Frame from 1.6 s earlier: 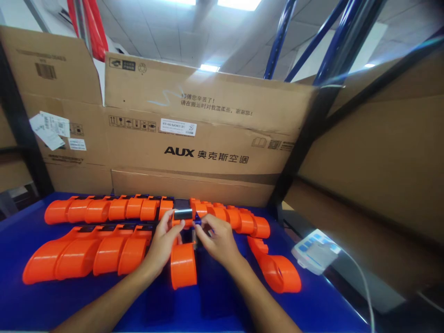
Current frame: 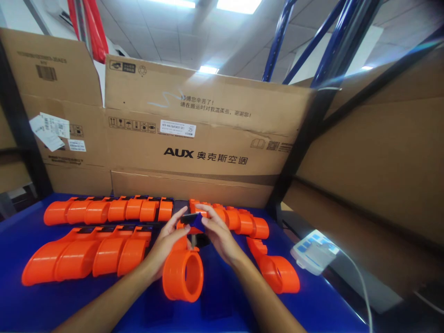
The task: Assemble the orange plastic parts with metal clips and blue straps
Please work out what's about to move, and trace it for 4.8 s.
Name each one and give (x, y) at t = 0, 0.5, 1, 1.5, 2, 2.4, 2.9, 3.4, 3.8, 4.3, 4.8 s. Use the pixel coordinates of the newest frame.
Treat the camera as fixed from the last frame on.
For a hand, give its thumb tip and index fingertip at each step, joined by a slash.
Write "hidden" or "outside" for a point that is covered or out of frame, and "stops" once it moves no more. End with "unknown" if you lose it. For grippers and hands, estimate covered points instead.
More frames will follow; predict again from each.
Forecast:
orange plastic dispenser body: (183, 264) (184, 264) (181, 262) (189, 263) (188, 262) (190, 251) (195, 238) (192, 236) (185, 225) (182, 225) (194, 230)
small blue plastic piece: (195, 220) (190, 223) (186, 223) (188, 224) (184, 221) (177, 218) (179, 220) (176, 226) hidden hidden hidden
blue strap: hidden hidden hidden hidden hidden (195, 220) (196, 219) (196, 225) (197, 229) (194, 230) (203, 206)
left hand: (191, 225)/(187, 207) (193, 226)/(195, 217) (188, 223)/(192, 219) (188, 224)/(191, 221) (185, 223)/(190, 215) (179, 219)/(183, 209) (182, 222)/(175, 207) (181, 226)/(173, 203) (183, 222)/(175, 205) (182, 221)/(173, 210) (198, 258)/(189, 208)
right hand: (202, 215)/(197, 206) (194, 222)/(198, 215) (204, 217)/(203, 221) (214, 242)/(208, 242) (201, 218)/(201, 215) (199, 218)/(199, 223) (199, 223)/(200, 214) (196, 233)/(195, 214) (192, 240)/(196, 212) (190, 242)/(192, 212) (208, 212)/(201, 221)

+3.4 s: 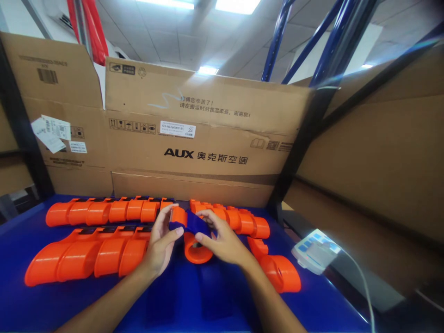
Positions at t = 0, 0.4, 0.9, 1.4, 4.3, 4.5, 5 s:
orange plastic dispenser body: (192, 236) (185, 225) (183, 225) (194, 230) (20, 261) stops
blue strap: (197, 225) (197, 229) (195, 230) (203, 206) hidden hidden hidden
left hand: (182, 227)/(174, 204) (183, 222)/(175, 205) (183, 222)/(173, 211) (199, 257)/(189, 209) (133, 254)/(149, 239) (184, 251)/(195, 240) (187, 222)/(191, 220)
right hand: (196, 233)/(196, 214) (193, 240)/(196, 212) (191, 243)/(192, 213) (208, 212)/(201, 221) (197, 222)/(198, 202) (196, 223)/(199, 204) (194, 218)/(199, 200)

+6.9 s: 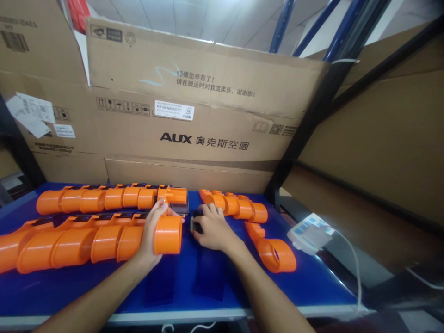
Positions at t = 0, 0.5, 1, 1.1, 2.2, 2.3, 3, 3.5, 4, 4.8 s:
orange plastic dispenser body: (169, 227) (169, 228) (171, 232) (172, 236) (177, 238) (181, 240) (182, 247) (171, 237) (173, 238) (185, 244)
silver metal blade: hidden hidden hidden (198, 207) (198, 197) (198, 199) (187, 204) (180, 196) (180, 197) hidden
black clip: hidden hidden hidden hidden hidden hidden hidden (198, 218) (197, 220) (188, 204)
left hand: (168, 203)/(168, 209) (168, 204)/(169, 210) (171, 205)/(171, 204) (173, 206)/(172, 206) (176, 202)/(175, 208) (177, 203)/(175, 208) (183, 208)/(179, 212) (171, 201)/(172, 209) (174, 203)/(173, 207) (182, 209)/(180, 203)
right hand: (193, 230)/(194, 225) (195, 214)/(196, 215) (195, 210)/(195, 212) (200, 201)/(200, 204) (205, 197)/(203, 200) (205, 197)/(202, 197) (198, 210)/(192, 208) (203, 221)/(207, 225) (197, 226)/(201, 227) (198, 209)/(193, 203)

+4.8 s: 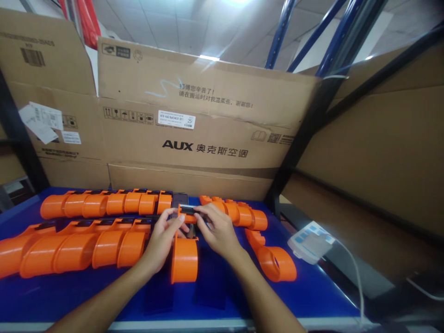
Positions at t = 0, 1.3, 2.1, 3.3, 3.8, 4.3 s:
orange plastic dispenser body: (185, 251) (178, 255) (180, 255) (182, 254) (182, 255) (182, 260)
left hand: (183, 215)/(180, 209) (183, 222)/(182, 218) (185, 223)/(183, 218) stops
right hand: (198, 215)/(193, 209) (238, 246)/(229, 244) (231, 228)/(226, 229) (194, 218)/(199, 219) (192, 222)/(198, 227) (201, 210)/(198, 210)

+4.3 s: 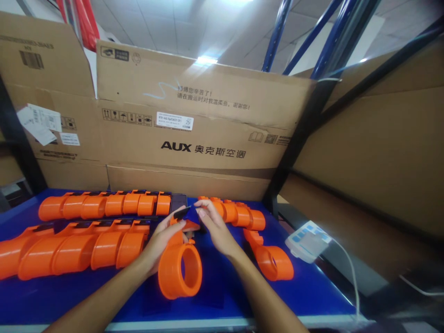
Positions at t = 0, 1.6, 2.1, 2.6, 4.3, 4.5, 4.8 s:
orange plastic dispenser body: (180, 260) (176, 255) (176, 252) (175, 244) (176, 219) (176, 219) (194, 223)
small blue plastic piece: (191, 214) (174, 213) (169, 210) (163, 209) hidden hidden hidden
blue strap: (211, 280) (207, 257) (202, 236) (194, 222) (191, 224) (190, 224) (192, 205)
right hand: (199, 210)/(196, 210) (215, 230)/(211, 228) (203, 207)/(201, 209) (194, 215)/(197, 214) (189, 235)/(191, 208) (189, 235)/(191, 209) (203, 214)/(198, 204)

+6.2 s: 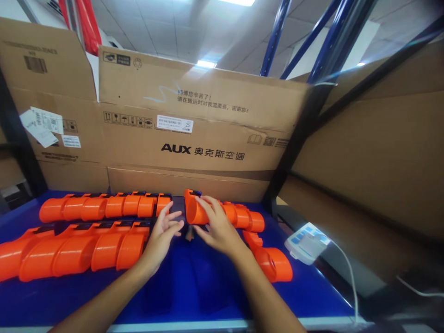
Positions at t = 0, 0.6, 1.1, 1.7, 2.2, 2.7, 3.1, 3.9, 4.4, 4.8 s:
orange plastic dispenser body: hidden hidden hidden (211, 210) (213, 204) (212, 199) (182, 222) (175, 230) (170, 235) (170, 237)
left hand: (182, 219)/(173, 201) (182, 221)/(181, 211) (181, 222)/(182, 211) (181, 223)/(183, 214) (182, 223)/(184, 216) (182, 222)/(183, 213) (173, 212)/(177, 207) unknown
right hand: (196, 225)/(196, 197) (199, 216)/(195, 194) (209, 216)/(201, 195) (221, 221)/(213, 202) (229, 219)/(217, 199) (212, 215)/(213, 189) (186, 241)/(181, 211) (190, 241)/(194, 236) (188, 241)/(192, 236) (189, 236)/(193, 234)

